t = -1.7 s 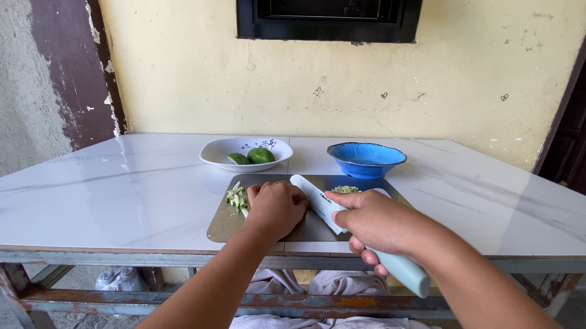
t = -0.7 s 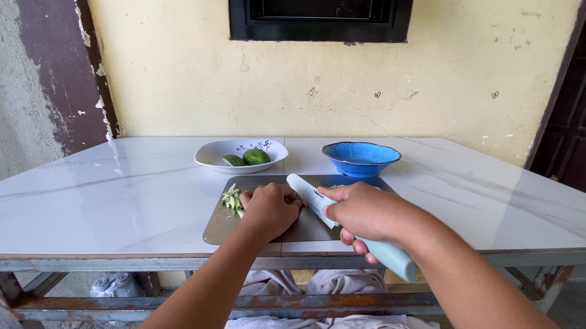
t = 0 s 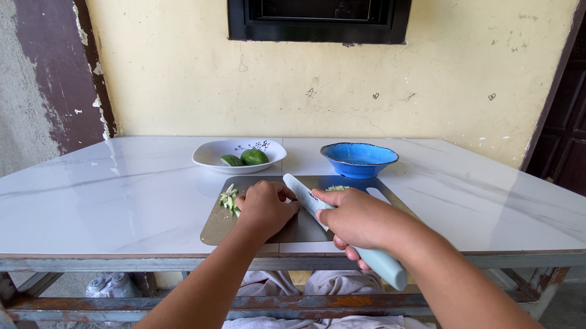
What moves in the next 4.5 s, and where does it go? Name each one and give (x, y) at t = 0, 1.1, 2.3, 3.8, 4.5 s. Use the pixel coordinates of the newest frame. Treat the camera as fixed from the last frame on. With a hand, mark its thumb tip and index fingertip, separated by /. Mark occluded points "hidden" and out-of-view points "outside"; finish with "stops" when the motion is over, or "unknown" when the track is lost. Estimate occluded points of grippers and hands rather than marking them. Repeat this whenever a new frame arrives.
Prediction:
pale blue kitchen knife: (331, 224) (340, 227) (327, 223) (342, 222) (346, 221)
pale green vegetable strips: (288, 200) hidden hidden hidden (305, 207)
right hand: (318, 215)/(315, 190) (326, 220)/(321, 192) (316, 215)/(312, 194) (330, 217)/(320, 192) (332, 215)/(326, 192)

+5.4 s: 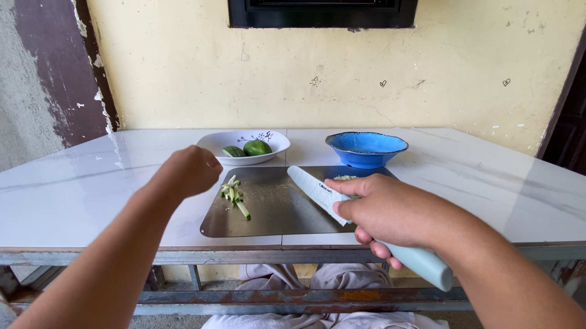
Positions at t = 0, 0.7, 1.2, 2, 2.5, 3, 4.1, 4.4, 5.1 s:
pale blue kitchen knife: (353, 218) (358, 220) (362, 220) (357, 222) (356, 222) (339, 216) (345, 217) (348, 213) (351, 217)
left hand: (220, 169)/(218, 166) (287, 180)/(283, 177) (304, 192)/(305, 196) (299, 195)/(300, 193) (300, 195)/(301, 197) (298, 194)/(295, 198) stops
right hand: (338, 211)/(329, 183) (343, 210)/(333, 184) (348, 209)/(339, 186) (342, 214)/(336, 186) (343, 213)/(337, 188) (326, 208)/(325, 183) (329, 207)/(325, 185) (329, 205)/(325, 183) (337, 207)/(333, 185)

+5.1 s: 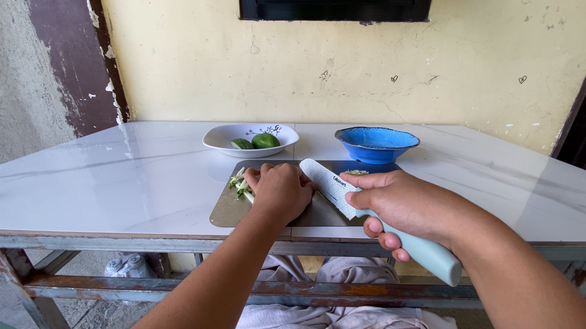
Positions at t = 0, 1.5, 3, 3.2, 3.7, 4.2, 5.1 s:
pale blue kitchen knife: (362, 210) (377, 209) (378, 215) (377, 214) (376, 210) (365, 206) (357, 208)
pale green vegetable strips: hidden hidden (240, 171) (241, 169) (329, 190) (328, 193) hidden
left hand: (310, 189)/(302, 190) (295, 188)/(303, 168) (236, 176)/(234, 174) (239, 167)/(238, 165) (325, 192)/(324, 187) (325, 193)/(322, 190) (323, 192)/(315, 192)
right hand: (348, 199)/(344, 178) (364, 200)/(354, 181) (366, 203)/(360, 183) (366, 204)/(359, 183) (359, 196)/(356, 176) (346, 195)/(341, 172) (342, 204)/(337, 177)

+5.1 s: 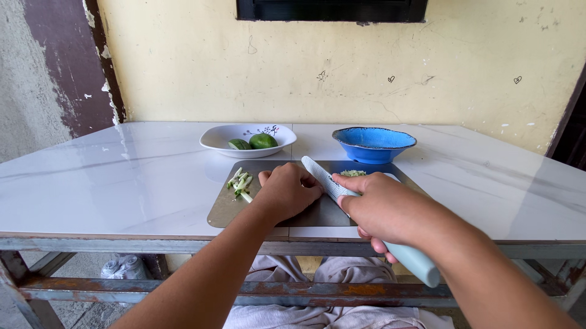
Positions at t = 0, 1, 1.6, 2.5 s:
right hand: (339, 204)/(335, 177) (347, 192)/(339, 173) (341, 194)/(335, 177) (342, 201)/(338, 180)

